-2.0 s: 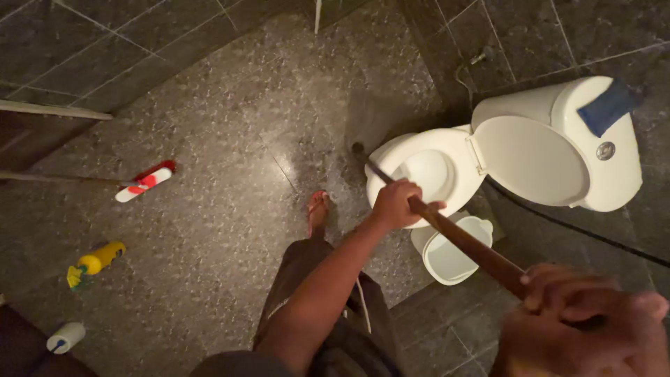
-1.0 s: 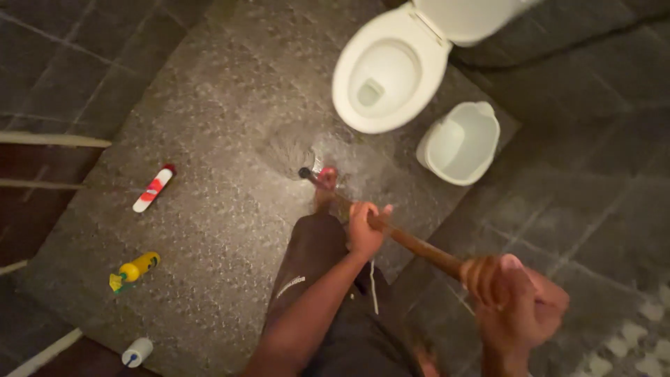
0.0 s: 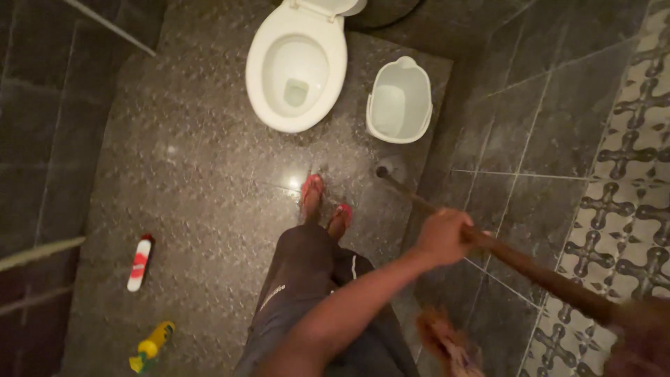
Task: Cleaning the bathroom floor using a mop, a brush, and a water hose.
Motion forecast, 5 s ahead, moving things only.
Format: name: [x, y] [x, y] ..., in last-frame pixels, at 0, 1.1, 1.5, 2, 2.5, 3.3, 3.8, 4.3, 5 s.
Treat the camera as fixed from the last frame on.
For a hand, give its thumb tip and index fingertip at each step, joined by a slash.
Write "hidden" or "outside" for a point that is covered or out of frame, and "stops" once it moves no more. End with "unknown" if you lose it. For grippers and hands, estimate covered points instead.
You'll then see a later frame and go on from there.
string mop with wooden handle: [476, 238] [382, 188] [369, 184] [391, 183] [394, 186] [395, 183] [380, 188] [364, 194] [382, 161]
white plastic bucket: [399, 102] [399, 102] [399, 102] [390, 96] [378, 94] [315, 127] [295, 136] [283, 113] [283, 113]
left hand: [474, 240]/[467, 227] [400, 240]/[401, 205] [367, 187]/[368, 188] [377, 118]/[368, 116] [357, 129]/[356, 126] [275, 169]/[280, 167] [264, 180]/[266, 179] [256, 161]/[245, 163] [382, 172]/[388, 161]

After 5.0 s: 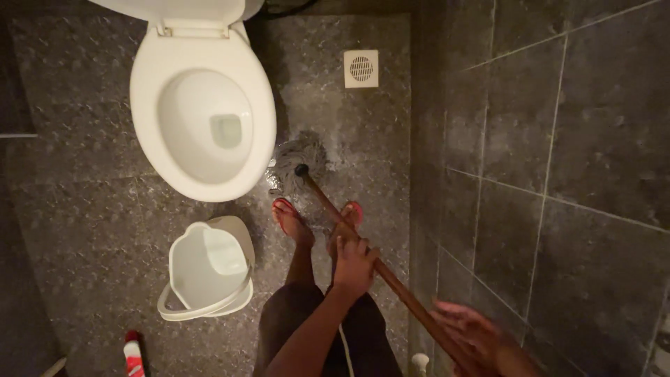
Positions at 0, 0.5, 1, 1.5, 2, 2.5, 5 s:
string mop with wooden handle: [366, 254] [377, 244] [402, 261] [497, 170] [576, 86] [462, 155] [580, 249]
left hand: [371, 273]/[375, 252] [375, 247]/[365, 221] [391, 246]/[366, 238] [418, 145]/[406, 154] [448, 56]/[432, 59] [427, 63]/[430, 53] [516, 167]/[497, 166]

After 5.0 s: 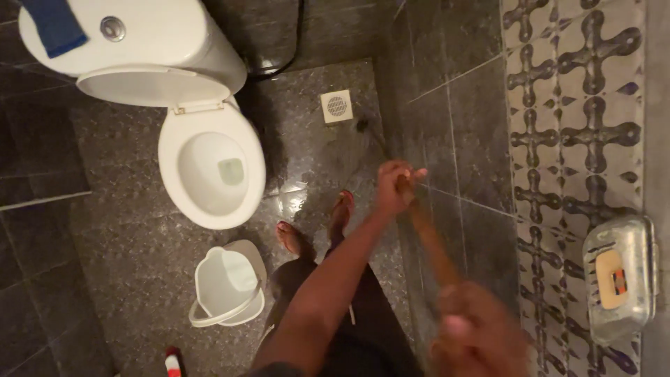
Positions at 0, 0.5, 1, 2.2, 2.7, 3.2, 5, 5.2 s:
string mop with wooden handle: [414, 209] [381, 184] [376, 172] [355, 171] [333, 204] [341, 200] [354, 180] [353, 181]
left hand: [422, 176]/[412, 177] [376, 174]/[380, 159] [389, 160]/[373, 162] [355, 168]/[356, 166] [340, 198]/[340, 193] [376, 258]/[374, 252] [327, 124]/[349, 123] [333, 129]/[351, 124]
right hand: [436, 311]/[438, 333] [390, 263]/[402, 252] [398, 263]/[409, 236] [409, 260]/[410, 228] [398, 303]/[395, 275] [376, 258]/[381, 250] [367, 313]/[358, 321] [387, 293]/[374, 299]

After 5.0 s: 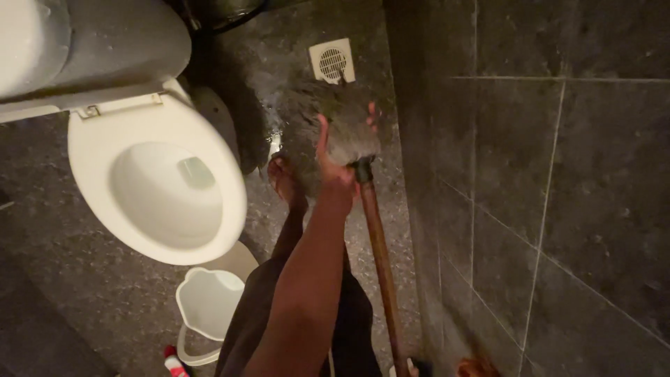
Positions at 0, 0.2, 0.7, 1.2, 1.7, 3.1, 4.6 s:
string mop with wooden handle: [366, 194] [365, 197] [396, 168] [398, 163] [402, 89] [425, 132] [413, 123]
left hand: [318, 114]/[350, 102] [330, 127]/[360, 117] [293, 163]/[286, 162] [378, 193]/[358, 174] [430, 94]/[376, 87] [380, 185]/[427, 160] [412, 120]/[415, 117]
right hand: [398, 370]/[384, 369] [418, 337]/[400, 337] [349, 221]/[320, 229] [417, 74]/[412, 75] [383, 28]/[399, 19] [459, 59]/[439, 66] [399, 55]/[389, 75]

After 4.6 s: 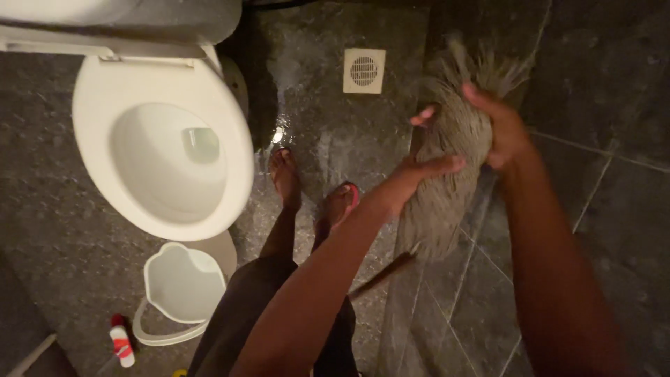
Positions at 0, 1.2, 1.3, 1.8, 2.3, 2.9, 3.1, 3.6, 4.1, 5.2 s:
string mop with wooden handle: [450, 162] [447, 180] [446, 180] [445, 184] [483, 251] [473, 210] [456, 190] [455, 157] [450, 167] [364, 239]
left hand: [454, 162]/[449, 152] [476, 163]/[446, 135] [473, 162]/[434, 131] [454, 191]/[461, 178] [436, 213]/[470, 238] [448, 283]/[461, 233] [474, 247]/[459, 192] [476, 197]/[413, 138] [466, 208]/[402, 155] [373, 309]/[348, 261]
right hand: [462, 89]/[440, 104] [429, 80]/[438, 85] [424, 79]/[431, 80] [534, 87]/[491, 72] [563, 242]/[515, 213] [479, 168]/[465, 167] [450, 150]/[456, 126] [465, 106]/[498, 82] [460, 117]/[485, 95] [384, 197]/[378, 177]

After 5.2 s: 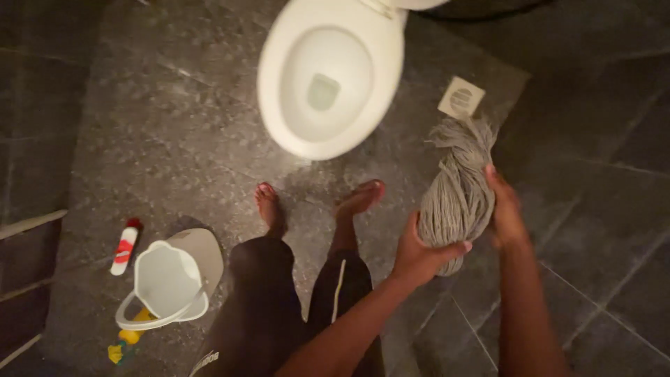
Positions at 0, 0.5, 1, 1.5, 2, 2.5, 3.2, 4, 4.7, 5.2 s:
string mop with wooden handle: [459, 199] [298, 198] [201, 181] [219, 129] [279, 177] [276, 178] [124, 179] [44, 237] [150, 58] [140, 115]
left hand: [467, 244]/[443, 210] [288, 216]/[250, 201] [105, 123]/[89, 133] [143, 53]/[127, 34] [261, 225]/[267, 210] [273, 173]/[270, 168] [163, 151]/[159, 149] [114, 192]/[128, 193] [224, 69]/[199, 35] [225, 63]/[210, 62]
right hand: [485, 170]/[472, 163] [349, 307]/[344, 278] [277, 259]/[278, 245] [228, 174]/[236, 165] [349, 291]/[348, 280] unknown

